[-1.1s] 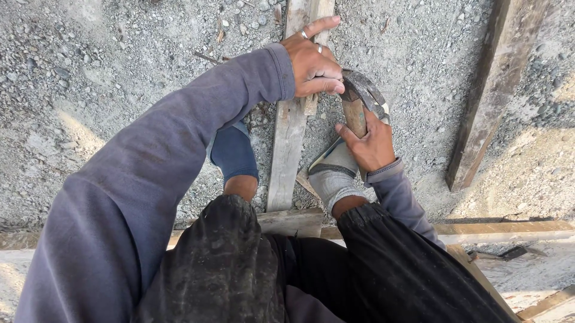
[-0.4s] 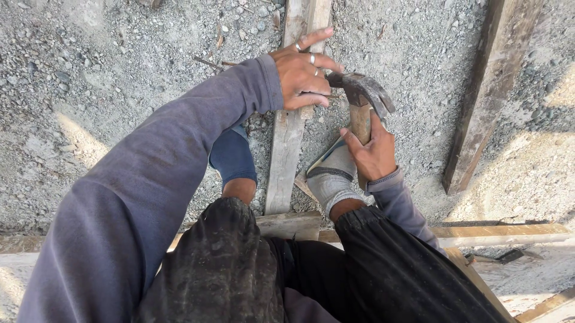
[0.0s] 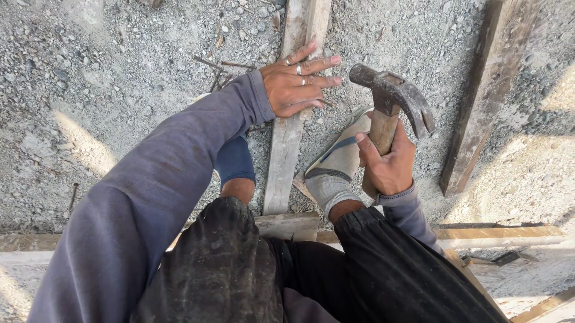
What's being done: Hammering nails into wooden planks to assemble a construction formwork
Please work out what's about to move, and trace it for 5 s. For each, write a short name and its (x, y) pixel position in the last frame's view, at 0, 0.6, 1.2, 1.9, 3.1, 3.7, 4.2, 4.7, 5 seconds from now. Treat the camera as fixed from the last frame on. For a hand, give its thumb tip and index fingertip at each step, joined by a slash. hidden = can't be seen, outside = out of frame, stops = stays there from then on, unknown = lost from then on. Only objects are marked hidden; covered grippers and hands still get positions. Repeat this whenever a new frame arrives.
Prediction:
claw hammer with wooden handle: (385, 124) (393, 160) (378, 150) (410, 169) (382, 152) (377, 148) (383, 152) (393, 123) (376, 126)
narrow wooden batten with nails: (318, 22) (318, 22) (318, 22) (318, 22) (318, 22) (318, 22) (318, 22) (318, 22) (331, 20)
left hand: (317, 101)/(323, 97) (320, 100)/(329, 95) (317, 99)/(321, 98) (317, 100)/(322, 98) (315, 98)/(317, 98) (313, 95)/(312, 98) (307, 94)/(306, 97) (316, 92)/(324, 87) (336, 54)/(347, 33)
right hand: (359, 138)/(371, 116) (364, 163)/(370, 160) (360, 163)/(368, 156) (376, 168)/(388, 162) (368, 165)/(372, 155) (363, 163)/(368, 142) (360, 164)/(367, 144) (369, 142)/(378, 136) (360, 145)/(367, 139)

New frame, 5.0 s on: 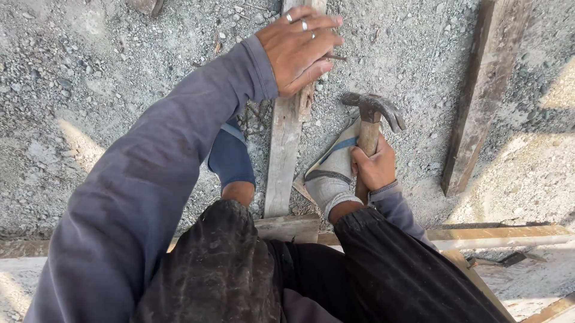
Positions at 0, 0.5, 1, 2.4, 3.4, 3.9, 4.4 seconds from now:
claw hammer with wooden handle: (369, 130) (371, 130) (371, 128) (378, 124) (379, 124) (397, 106) (378, 88)
narrow wooden batten with nails: (314, 31) (313, 47) (377, 17) (294, 99) (296, 105) (291, 104) (290, 105)
left hand: (324, 62)/(334, 42) (314, 38)/(315, 37) (341, 49)/(345, 34) (295, 21)/(291, 12) (315, 21)/(312, 12) (309, 33)/(310, 7) (310, 30)/(309, 7)
right hand: (354, 149)/(361, 143) (355, 150)/(360, 142) (354, 148)/(359, 145) (361, 145)/(366, 140) (360, 143)/(367, 140) (366, 122)/(391, 87) (352, 109)/(369, 79)

